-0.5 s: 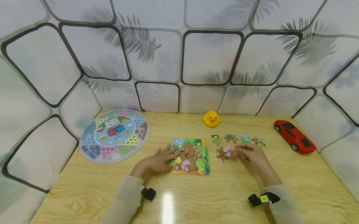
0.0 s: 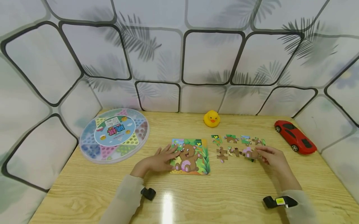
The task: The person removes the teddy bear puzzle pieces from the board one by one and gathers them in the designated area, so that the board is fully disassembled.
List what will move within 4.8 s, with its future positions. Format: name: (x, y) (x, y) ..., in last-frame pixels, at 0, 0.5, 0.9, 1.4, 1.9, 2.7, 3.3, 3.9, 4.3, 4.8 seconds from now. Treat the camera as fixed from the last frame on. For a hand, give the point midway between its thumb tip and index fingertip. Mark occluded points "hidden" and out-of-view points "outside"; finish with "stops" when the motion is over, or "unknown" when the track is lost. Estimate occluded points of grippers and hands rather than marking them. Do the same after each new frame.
pink and brown puzzle piece: (251, 153) (264, 154) stops
right hand: (254, 148) (269, 150) (271, 152) (271, 152) (268, 148) (240, 144) (209, 150) (187, 159) (183, 162) (183, 163)

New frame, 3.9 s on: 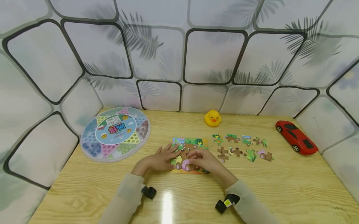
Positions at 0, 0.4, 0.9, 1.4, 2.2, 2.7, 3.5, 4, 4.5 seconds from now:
yellow puzzle piece with bear foot: (178, 164) (178, 164) (178, 164) (179, 163) (182, 161) (196, 154) (242, 150) (264, 151) (280, 154)
right hand: (188, 158) (184, 161) (184, 162) (184, 161) (187, 157) (201, 151) (246, 148) (270, 148) (284, 152)

